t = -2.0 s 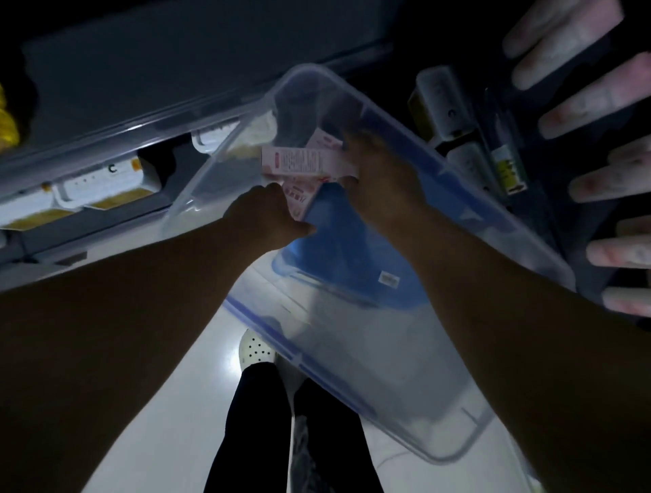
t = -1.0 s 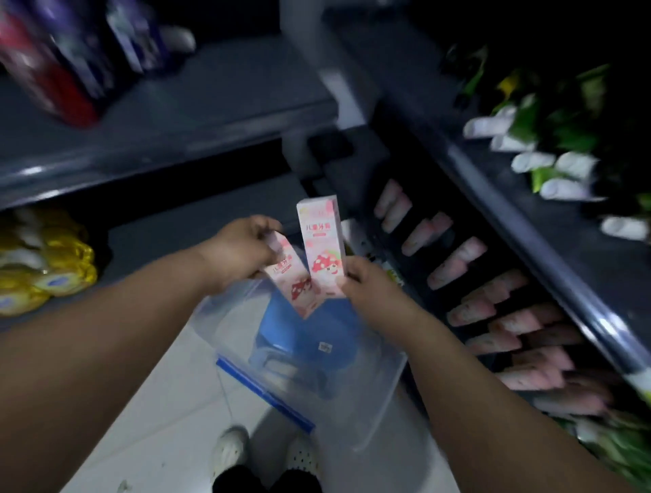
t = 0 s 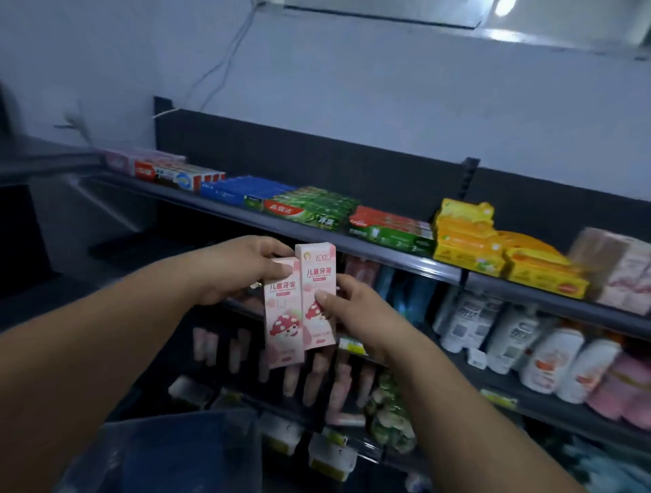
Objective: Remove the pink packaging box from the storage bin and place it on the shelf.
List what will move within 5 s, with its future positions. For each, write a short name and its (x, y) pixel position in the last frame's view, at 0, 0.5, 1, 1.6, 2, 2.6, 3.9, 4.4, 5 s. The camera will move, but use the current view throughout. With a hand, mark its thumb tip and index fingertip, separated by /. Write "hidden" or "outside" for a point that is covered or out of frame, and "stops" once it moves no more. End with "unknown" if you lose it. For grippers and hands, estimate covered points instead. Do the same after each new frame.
pink toothpaste box: (284, 311) (450, 283) (592, 256) (594, 193) (597, 182) (599, 207) (591, 229) stops
pink toothpaste box: (317, 296) (490, 275) (646, 258) (630, 199) (630, 186) (633, 208) (614, 231) (619, 230) (622, 230)
left hand: (289, 269)/(300, 260) (475, 244)/(474, 239) (642, 216)/(631, 214) (636, 168)/(634, 160) (624, 167)/(629, 154) (613, 195)/(614, 187) (593, 228)/(595, 230) (595, 227)/(593, 228) (613, 215)/(597, 234)
right hand: (317, 292)/(313, 283) (489, 271)/(479, 258) outside outside (650, 173)/outside (648, 196)/(645, 184) (623, 230)/(612, 230) (628, 230)/(614, 237) (637, 224)/(625, 240)

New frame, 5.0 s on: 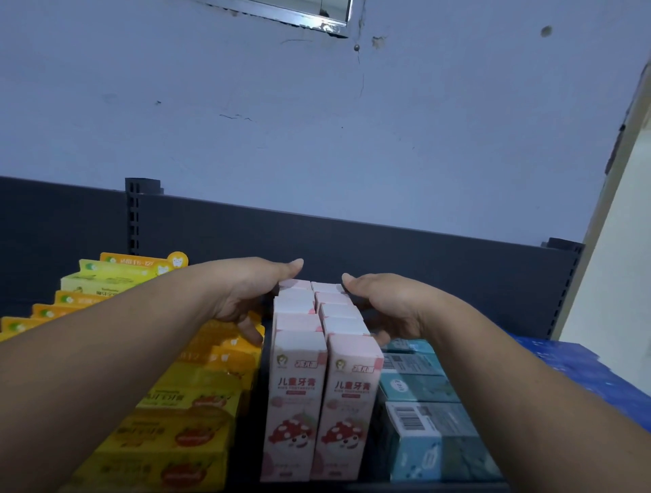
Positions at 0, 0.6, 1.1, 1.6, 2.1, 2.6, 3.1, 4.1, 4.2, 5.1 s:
left hand: (305, 264)/(300, 297) (254, 243)/(240, 219) (105, 255)/(113, 229) outside outside outside outside/(33, 315) (116, 332)/(144, 309) (126, 335)/(144, 309) (125, 326)/(130, 290)
right hand: (340, 276)/(331, 305) (297, 235)/(312, 223) (129, 284)/(169, 246) (74, 484)/(128, 385) outside/(141, 479) outside/(107, 447) (137, 362)/(187, 335) (185, 319)/(221, 301) (191, 320)/(228, 305) (169, 315)/(209, 295)

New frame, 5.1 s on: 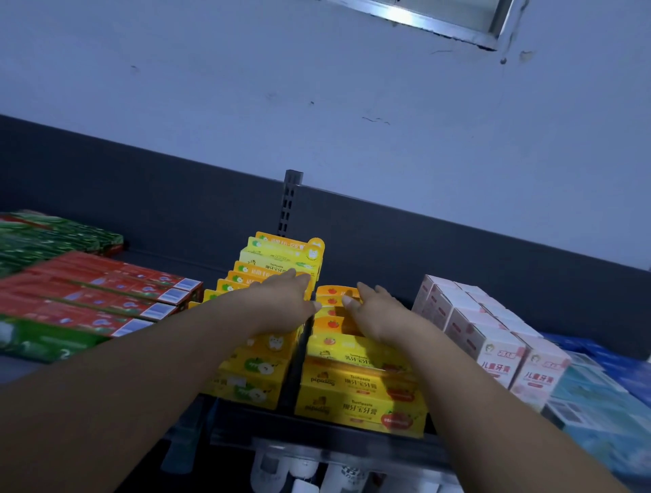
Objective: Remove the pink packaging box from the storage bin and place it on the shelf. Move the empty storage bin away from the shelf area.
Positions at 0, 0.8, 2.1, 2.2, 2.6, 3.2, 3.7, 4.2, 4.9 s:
left hand: (320, 300)/(308, 269) outside unknown
right hand: (343, 294)/(360, 280) (105, 364)/(137, 303) unknown

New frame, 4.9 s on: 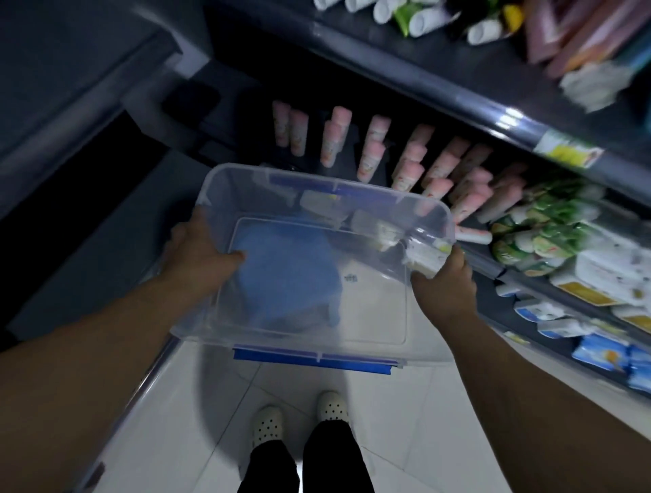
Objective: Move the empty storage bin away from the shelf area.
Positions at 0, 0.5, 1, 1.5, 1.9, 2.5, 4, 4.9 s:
clear storage bin with blue latches: (317, 266) (427, 243) outside outside outside hidden hidden outside
left hand: (253, 252)/(204, 205) (360, 182)/(304, 86) outside outside unknown
right hand: (416, 271)/(457, 244) (626, 295)/outside outside unknown

